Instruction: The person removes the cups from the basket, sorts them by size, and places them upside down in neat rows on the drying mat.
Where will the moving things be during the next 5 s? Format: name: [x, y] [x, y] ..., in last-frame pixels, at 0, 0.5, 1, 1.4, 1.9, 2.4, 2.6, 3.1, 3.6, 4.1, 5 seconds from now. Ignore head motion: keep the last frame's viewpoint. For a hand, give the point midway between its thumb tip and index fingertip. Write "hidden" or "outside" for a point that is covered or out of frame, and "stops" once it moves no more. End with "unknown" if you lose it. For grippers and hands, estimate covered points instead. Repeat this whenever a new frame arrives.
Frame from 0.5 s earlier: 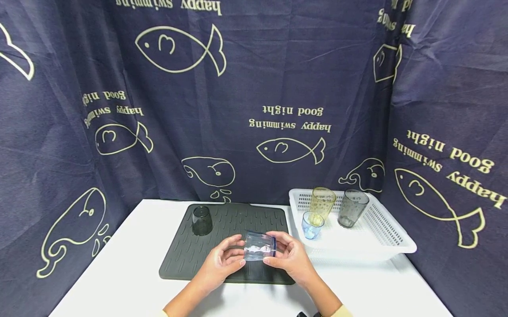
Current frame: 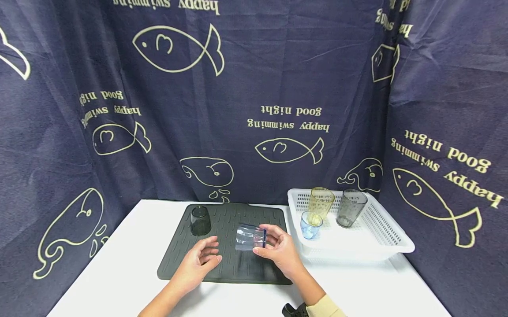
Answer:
small blue glass cup: [251, 238] [246, 228] [244, 221] [243, 213] [242, 210] [239, 212] [238, 213] [233, 217] stops
left hand: [219, 249] [196, 252] [176, 260] stops
right hand: [257, 240] [252, 231] [250, 222] [249, 215] [246, 212] [241, 212] [240, 212] [233, 213] [230, 214] [230, 215] [235, 217]

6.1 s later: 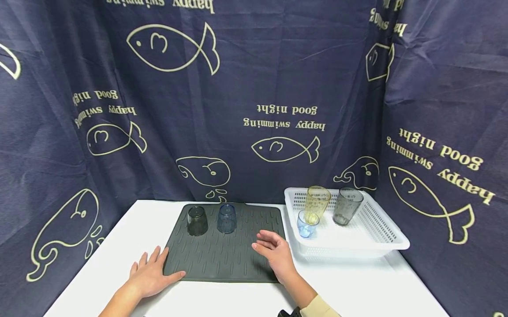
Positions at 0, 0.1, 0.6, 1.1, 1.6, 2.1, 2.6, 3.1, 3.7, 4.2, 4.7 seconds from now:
right hand: [257, 240] [259, 243] [272, 248] [291, 240] [307, 223] [317, 211] [317, 209] [316, 211] [315, 218] [313, 221] [311, 223]

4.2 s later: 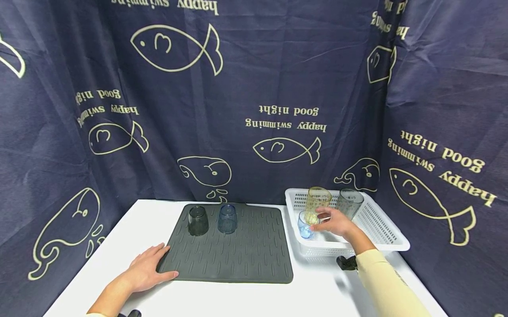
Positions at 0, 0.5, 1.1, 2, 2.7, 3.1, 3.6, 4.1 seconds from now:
small blue glass cup: [308, 225] [308, 225] [308, 225] [309, 226] [311, 221] [310, 216] [302, 220] [289, 227]
left hand: [172, 262] [172, 260] [199, 250] [234, 247] [241, 246] [242, 244] [244, 241] [248, 240]
right hand: [314, 222] [312, 223] [311, 225] [311, 230] [313, 221] [312, 216] [303, 218] [292, 229]

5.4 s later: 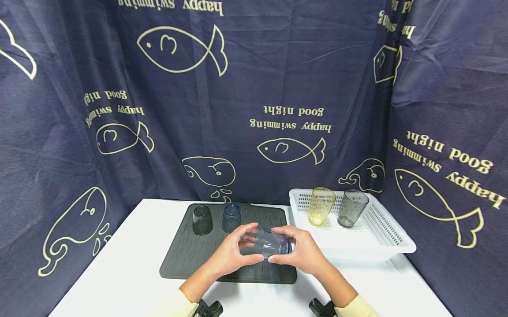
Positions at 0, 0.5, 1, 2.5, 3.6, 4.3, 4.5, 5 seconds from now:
small blue glass cup: [272, 243] [270, 244] [266, 244] [257, 233] [261, 219] stops
left hand: [261, 241] [262, 244] [256, 244] [222, 249] [183, 260] stops
right hand: [270, 246] [268, 247] [273, 243] [265, 234] [263, 221] [265, 215] stops

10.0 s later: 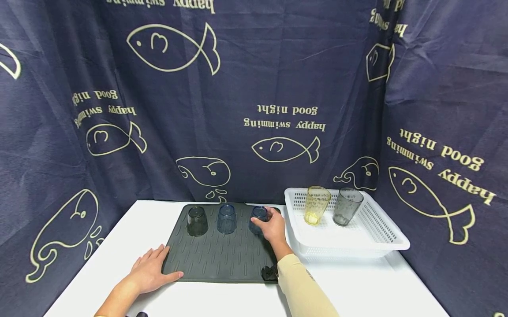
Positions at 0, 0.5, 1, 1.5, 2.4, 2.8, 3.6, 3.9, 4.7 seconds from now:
right hand: [258, 215] [259, 214] [260, 213] [260, 213] [260, 215] [264, 219] [270, 239] [278, 245] [309, 237]

